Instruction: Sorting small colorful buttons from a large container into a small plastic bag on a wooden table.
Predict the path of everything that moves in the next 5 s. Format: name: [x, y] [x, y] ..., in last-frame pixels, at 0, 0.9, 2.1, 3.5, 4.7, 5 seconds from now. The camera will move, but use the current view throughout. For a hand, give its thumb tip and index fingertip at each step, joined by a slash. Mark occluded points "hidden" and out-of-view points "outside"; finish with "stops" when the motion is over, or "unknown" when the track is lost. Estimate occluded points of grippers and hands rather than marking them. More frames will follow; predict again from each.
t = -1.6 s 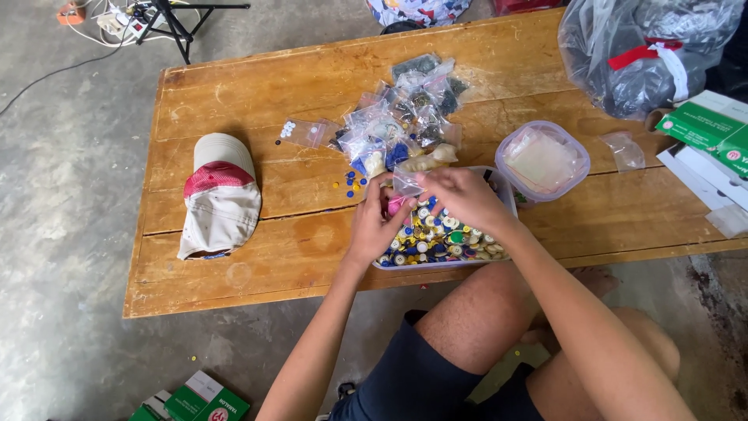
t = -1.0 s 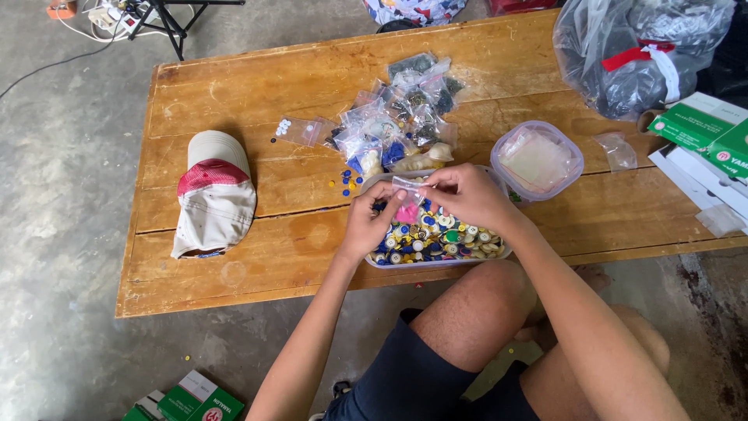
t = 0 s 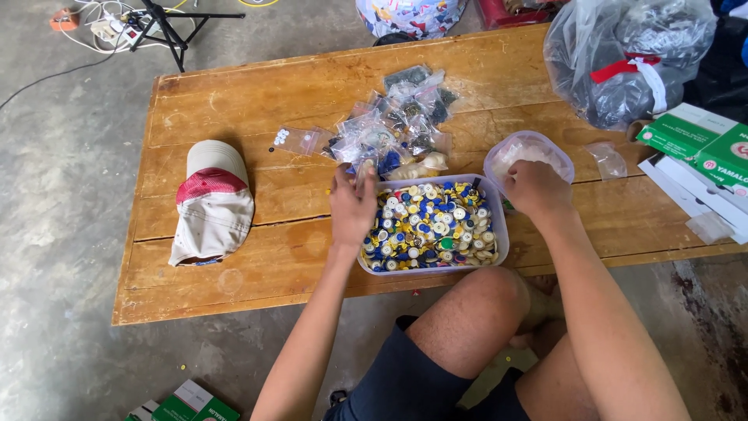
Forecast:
small clear zip bag: hidden hidden [413, 215] [408, 214] [393, 203] [393, 207]
left hand: [374, 172]/[357, 167] [416, 228]/[408, 203] [373, 200]/[402, 210] [409, 205]/[420, 201] [405, 210]/[398, 181] [409, 212]/[401, 187]
right hand: [507, 175]/[511, 173] [501, 169]/[509, 180] [435, 198]/[431, 192] [418, 214]/[405, 206] [440, 225]/[447, 201] [431, 216]/[428, 198]

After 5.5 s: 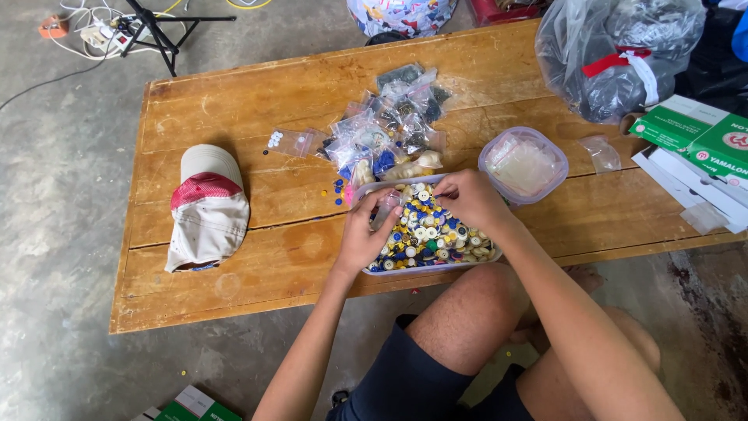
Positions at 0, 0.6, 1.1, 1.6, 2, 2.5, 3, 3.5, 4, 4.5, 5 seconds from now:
small clear zip bag: [386, 207] [392, 215] [391, 218] [393, 218] [391, 216] [392, 216] [396, 209] [400, 210] [394, 209] [399, 192] [392, 190]
small blue button: hidden [431, 198] [412, 202] [409, 201] [417, 193] [408, 203] hidden hidden hidden hidden [374, 186]
left hand: [399, 208]/[395, 188] [409, 219]/[405, 198] [411, 226]/[407, 199] [410, 224]/[407, 200] [407, 222]/[405, 197] [412, 225]/[408, 193] [401, 212]/[399, 192] [402, 213]/[401, 188] [385, 204]/[392, 186] [381, 198]/[386, 178] [373, 201]/[354, 169]
right hand: [438, 201]/[434, 194] [431, 202]/[425, 193] [422, 204]/[415, 194] [419, 206]/[411, 197] [426, 200]/[420, 190] [419, 208]/[405, 196] [430, 195]/[420, 185] [409, 194]/[401, 182] [416, 198]/[408, 189] [416, 200]/[412, 196] [421, 207]/[399, 200]

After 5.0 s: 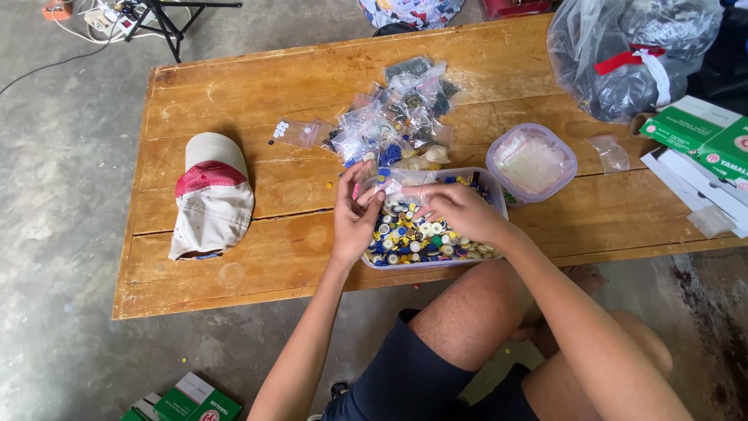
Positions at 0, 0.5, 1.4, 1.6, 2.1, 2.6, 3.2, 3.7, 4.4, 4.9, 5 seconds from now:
small clear zip bag: [400, 184] [412, 186] [417, 181] [418, 181] [421, 187] [431, 183] stops
small blue button: [381, 179] [389, 189] [394, 197] [397, 190] [402, 197] [411, 197] [411, 196] [411, 197] [401, 195] [407, 197] [413, 201]
left hand: [380, 194]/[361, 161] [378, 193]/[389, 175] [388, 193]/[387, 178] [390, 199]/[389, 180] [405, 202]/[403, 194] [413, 202]/[409, 195] [412, 202]/[416, 196] [413, 209]/[415, 199] [409, 206]/[410, 198] [413, 206]/[413, 196] [415, 210]/[413, 195]
right hand: [429, 201]/[407, 194] [418, 209]/[406, 191] [419, 200]/[409, 191] [418, 199]/[408, 191] [410, 205]/[406, 194] [417, 201]/[420, 190] stops

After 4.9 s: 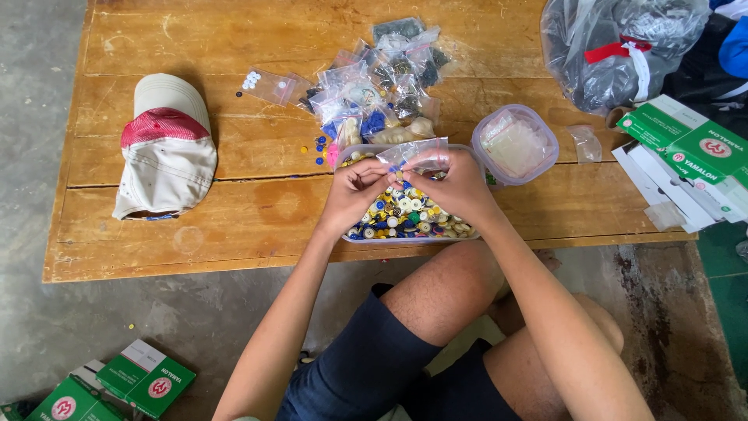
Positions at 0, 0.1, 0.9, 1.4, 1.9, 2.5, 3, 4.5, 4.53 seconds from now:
small clear zip bag: [415, 156] [417, 157] [416, 159] [415, 162] [412, 161] [406, 162] [406, 166] [379, 169] [381, 168]
left hand: [398, 180]/[399, 169] [400, 184]/[400, 168] [398, 177]/[401, 172] [399, 183]/[396, 181] [395, 179]/[397, 176] [383, 169]/[387, 160] [392, 171]/[392, 166] [397, 177]/[385, 156] [398, 179]/[386, 157]
right hand: [405, 173]/[402, 164] [404, 174]/[404, 164] [409, 177]/[404, 172] [402, 178]/[398, 169] [399, 173]/[398, 169] [433, 144]/[395, 156] [416, 185]/[394, 164] [428, 188]/[428, 178] [429, 188]/[429, 178]

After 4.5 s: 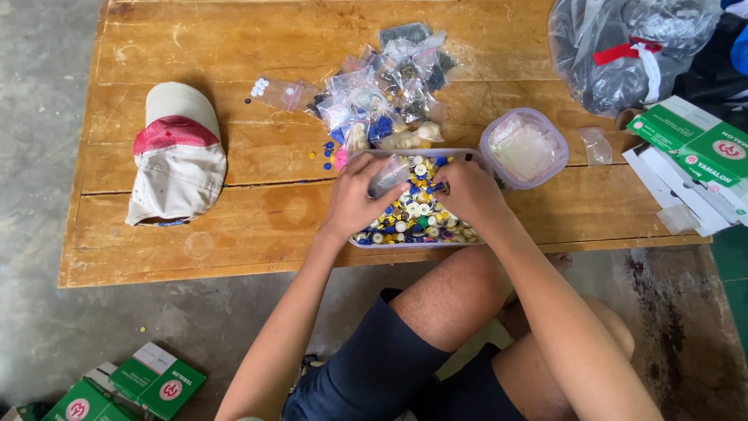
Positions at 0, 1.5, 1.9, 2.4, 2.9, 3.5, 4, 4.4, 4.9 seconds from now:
small clear zip bag: [389, 175] [387, 178] [388, 178] [389, 182] [393, 187] [391, 180] [391, 182] [404, 178] [422, 182]
small blue button: hidden hidden hidden [418, 184] [406, 176] hidden hidden hidden hidden
left hand: [406, 186]/[393, 164] [403, 190]/[394, 155] [402, 190]/[396, 157] [404, 195]/[399, 158] [404, 206]/[406, 165] [402, 194]/[397, 165] [407, 193]/[400, 165] [415, 189]/[413, 161] [433, 194]/[436, 166]
right hand: [436, 194]/[437, 184] [414, 198]/[413, 188] [416, 202]/[423, 203] [424, 190]/[419, 180] [413, 179]/[405, 170] [428, 186]/[431, 176] [435, 192]/[437, 184] [432, 175]/[431, 169] [450, 182]/[446, 173]

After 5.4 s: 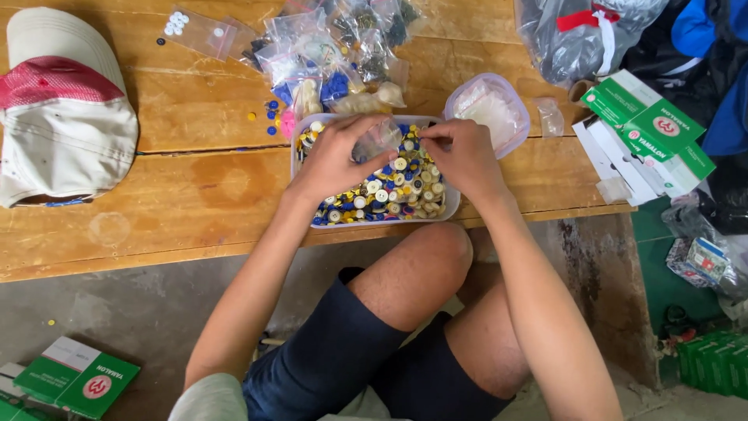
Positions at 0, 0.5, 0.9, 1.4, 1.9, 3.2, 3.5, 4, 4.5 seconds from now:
left hand: [391, 155]/[391, 120] [388, 159]/[386, 120] [390, 160]/[389, 121] [390, 165]/[390, 127] [391, 165]/[392, 126] [394, 165]/[403, 127] [397, 168]/[408, 130] [392, 170]/[404, 132] [385, 142]/[381, 98]
right hand: [427, 139]/[418, 133] [410, 170]/[407, 162] [404, 169]/[404, 158] [405, 165]/[399, 163] [397, 177]/[397, 170] [413, 146]/[408, 136] [410, 146]/[401, 134] [418, 143]/[400, 127] [465, 127]/[461, 97]

